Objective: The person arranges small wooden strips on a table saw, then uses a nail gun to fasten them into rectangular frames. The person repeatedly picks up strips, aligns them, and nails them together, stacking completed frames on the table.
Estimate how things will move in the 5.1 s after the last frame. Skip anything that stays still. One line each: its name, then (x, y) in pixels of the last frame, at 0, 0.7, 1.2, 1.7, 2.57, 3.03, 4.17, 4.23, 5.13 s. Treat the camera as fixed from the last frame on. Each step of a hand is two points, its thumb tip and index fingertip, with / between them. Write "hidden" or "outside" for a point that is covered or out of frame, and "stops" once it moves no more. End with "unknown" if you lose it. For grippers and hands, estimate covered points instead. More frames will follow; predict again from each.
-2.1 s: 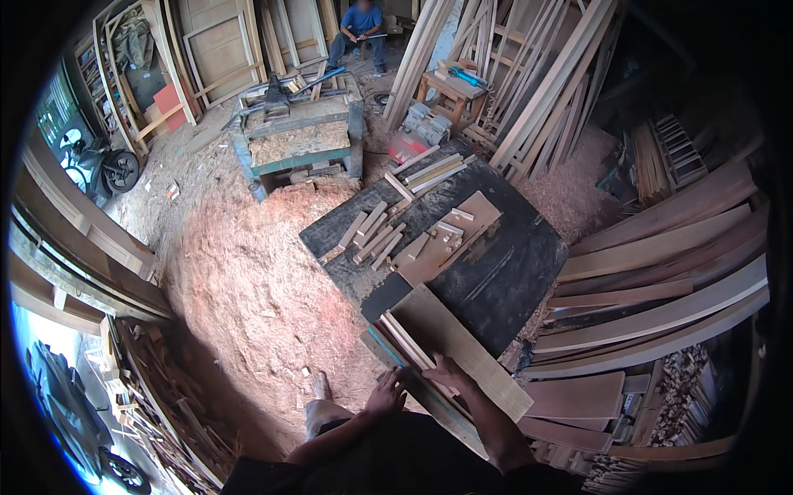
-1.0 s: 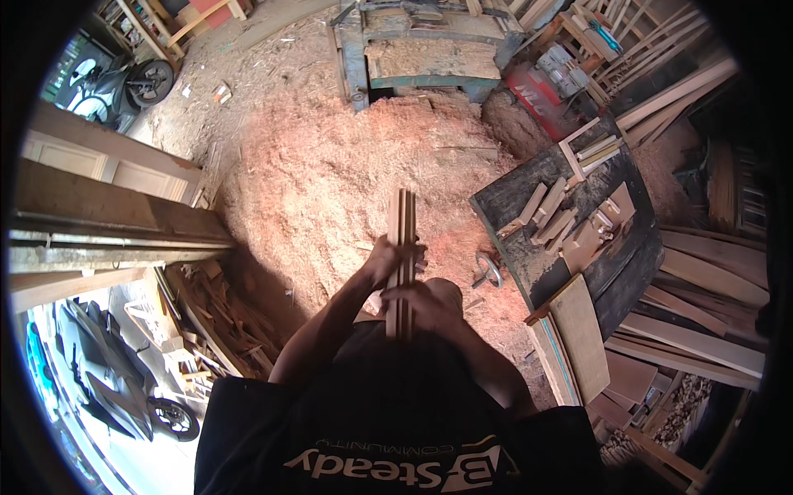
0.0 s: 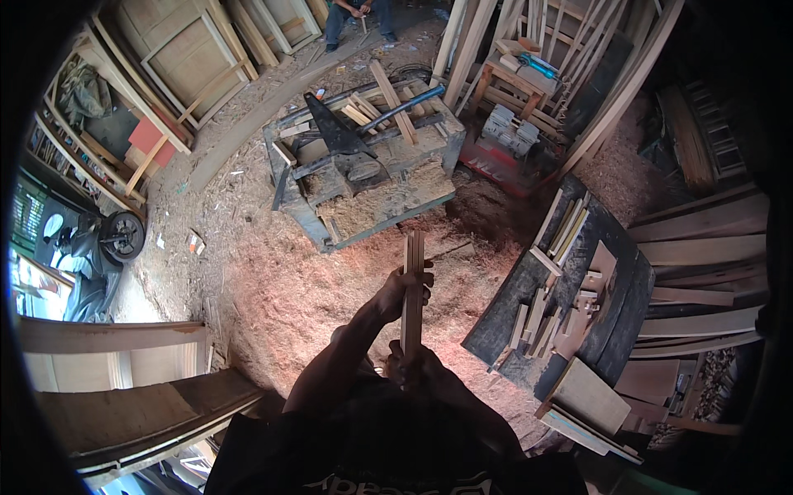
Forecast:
bundle of long wooden strips: (413, 304) (432, 211) (451, 224) (570, 245) (585, 236) (582, 245) stops
left hand: (423, 274)/(433, 263) (452, 197)/(448, 175) (469, 228)/(465, 211) (513, 235)/(516, 228) (523, 220)/(524, 213) (479, 106)/(477, 105) (422, 32)/(422, 34) (420, 21)/(419, 22) outside
right hand: (403, 364)/(402, 359) (459, 266)/(429, 254) (411, 267)/(446, 263) (552, 269)/(563, 268) (567, 235)/(578, 230) (538, 153)/(537, 150) outside outside outside

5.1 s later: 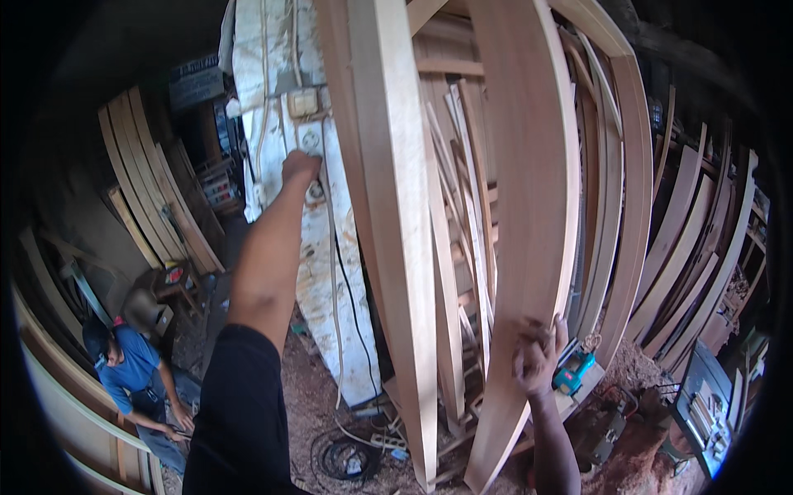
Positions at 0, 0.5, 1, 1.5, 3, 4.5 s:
small three-slat wooden frame: (698, 420) (698, 420) (698, 420) (698, 420) (694, 423) (707, 389)
right hand: (519, 351)/(521, 340) (494, 384)/(499, 371) outside outside (696, 440)/(699, 438) (706, 418)/(707, 423)

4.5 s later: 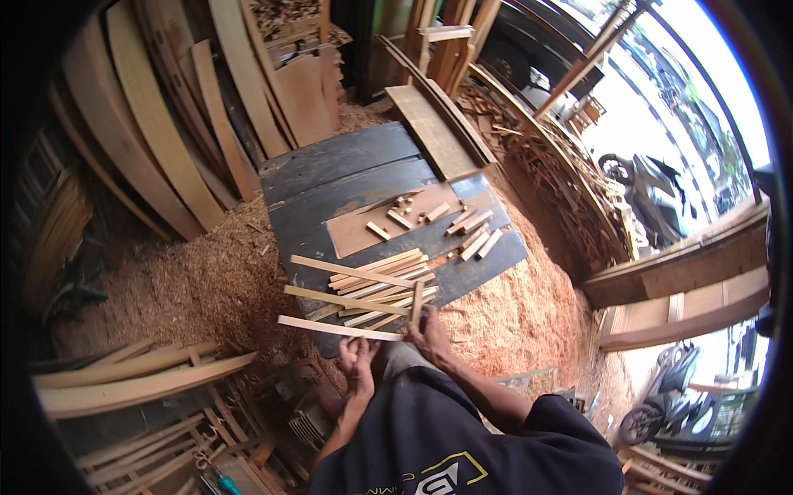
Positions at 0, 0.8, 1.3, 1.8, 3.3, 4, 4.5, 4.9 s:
small three-slat wooden frame: (357, 303) (384, 381) (402, 337) (343, 294) (276, 270) (308, 235) (290, 193) (275, 193)
short wooden crosspiece: (475, 246) (475, 246) (475, 246) (475, 245) (311, 182) (330, 208) (300, 186) (273, 194)
left hand: (364, 342)/(355, 331) (382, 388)/(376, 384) (393, 344)/(392, 336) (328, 309)/(323, 298) (252, 286)/(262, 275) (297, 219)/(292, 200) (299, 190)/(299, 177) (292, 193)/(295, 184)
right hand: (407, 324)/(419, 308) (430, 384)/(429, 384) (435, 356)/(434, 356) (455, 252)/(471, 257) (325, 203)/(325, 196) (346, 243)/(352, 215) (302, 220)/(316, 199) (269, 223)/(287, 208)

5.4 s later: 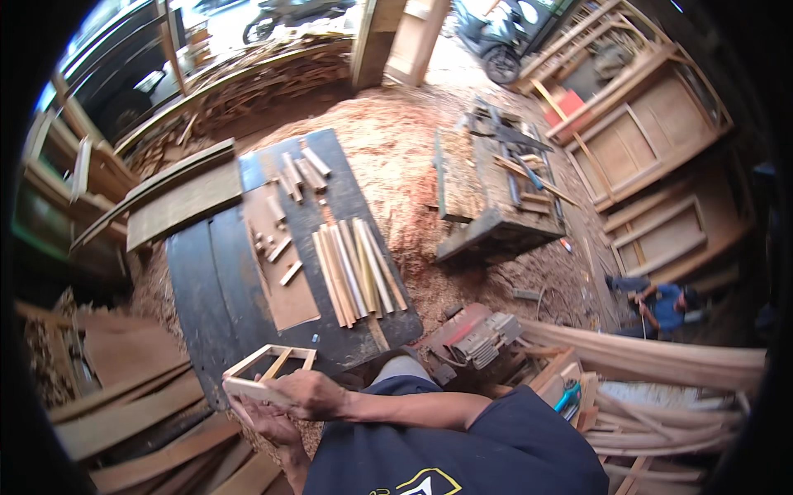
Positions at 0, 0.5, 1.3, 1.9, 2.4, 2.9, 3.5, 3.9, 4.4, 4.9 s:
small three-slat wooden frame: (271, 370) (268, 363) (248, 362) (227, 355) (214, 373) (224, 369) (223, 366) (227, 366) (229, 366) (236, 361)
short wooden crosspiece: (258, 391) (226, 372) (202, 358) (209, 351) (203, 349) (215, 340) (217, 337) (221, 339) (219, 352) (217, 363)
teal pneumatic nail gun: (569, 398) (569, 398) hidden hidden (417, 362) (371, 380) (347, 396) (251, 401) (241, 356) (328, 328)
left hand: (243, 396)/(229, 380) (216, 351)/(226, 351) (216, 365)/(210, 359) (219, 356)/(209, 326) (215, 356)/(208, 336) (232, 349)/(226, 329) (228, 344)/(223, 326) (231, 345)/(224, 330) (230, 358)/(219, 345) (228, 367)/(218, 355)
right hand: (280, 406)/(266, 378) (303, 375)/(293, 333) (546, 347)/(551, 348) (531, 347)/(537, 347) (418, 362)/(427, 351) (380, 374)/(387, 349) (356, 392)/(359, 373) (282, 391)/(288, 372) (268, 368)/(284, 348) (349, 347)/(351, 336)

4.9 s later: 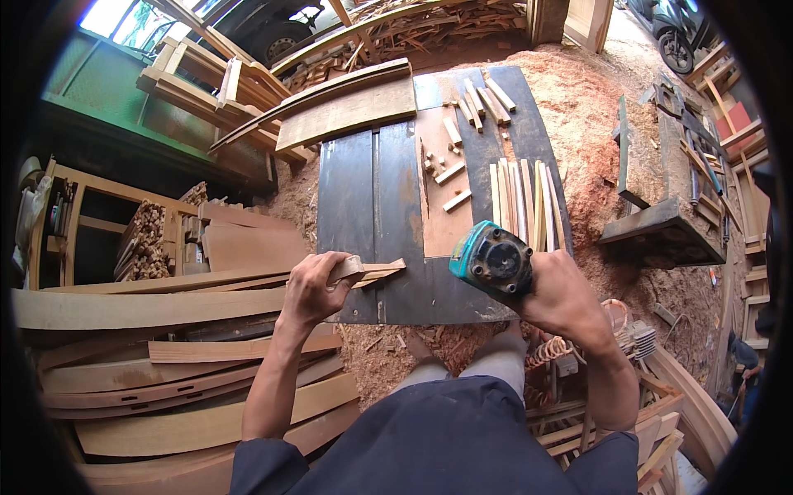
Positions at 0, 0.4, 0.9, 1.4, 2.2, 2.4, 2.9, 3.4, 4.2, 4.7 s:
small three-slat wooden frame: (367, 272) (363, 273) (363, 271) (362, 271) (352, 278) (353, 277) (352, 276) (353, 274) (338, 271) (343, 270)
short wooden crosspiece: (343, 269) (344, 269) (345, 265) (346, 263) (369, 262) hidden hidden hidden (335, 250) (341, 252)
teal pneumatic nail gun: (493, 262) (489, 269) (481, 283) (480, 286) (336, 243) (339, 248) (349, 242) (342, 252) (424, 242) (435, 249)
left hand: (355, 275)/(347, 260) (361, 277)/(348, 262) (363, 272)/(345, 262) (365, 269)/(348, 260) (370, 269)/(368, 255) (375, 266)/(366, 261) (373, 265)/(365, 261) (366, 270)/(364, 261) (326, 275)/(312, 252) (328, 277)/(318, 250)
right hand: (509, 292)/(515, 281) (499, 299)/(507, 290) (496, 314)/(504, 299) (492, 315)/(501, 299) (348, 278)/(381, 260) (351, 281)/(382, 262) (372, 280)/(387, 259) (352, 288)/(381, 270) (437, 276)/(444, 255) (444, 284)/(453, 262)

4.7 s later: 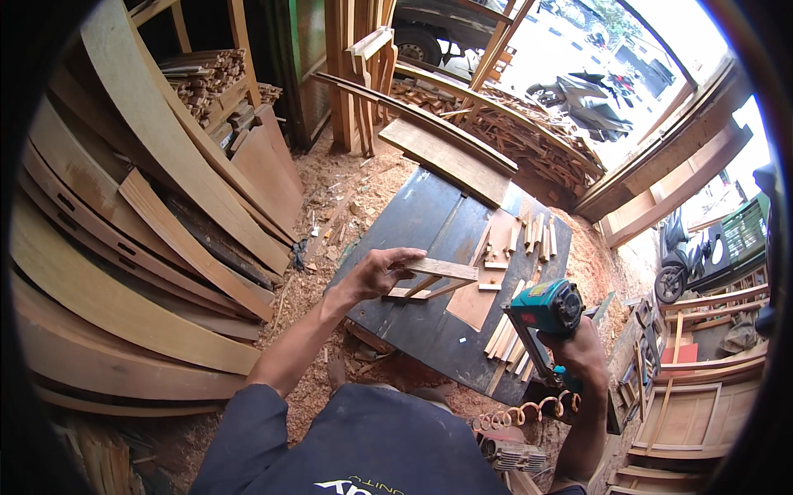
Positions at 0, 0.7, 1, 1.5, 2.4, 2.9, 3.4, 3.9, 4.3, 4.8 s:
small three-slat wooden frame: (429, 281) (440, 274) (446, 275) (447, 278) stops
short wooden crosspiece: (440, 269) (452, 259) (457, 262) (461, 266) (450, 269) stops
teal pneumatic nail gun: (545, 314) (540, 331) (541, 326) (534, 324) (484, 258) (481, 256) stops
left hand: (408, 276)/(422, 252) (421, 263)/(424, 244) (430, 268)/(430, 250) (442, 273)/(433, 256) (443, 277)/(437, 261) stops
right hand: (543, 335)/(545, 327) (538, 351)/(542, 346) (538, 347)/(541, 340) (530, 343)/(532, 329) (485, 283)/(487, 271) (481, 284)/(483, 270) (484, 283)/(487, 271) stops

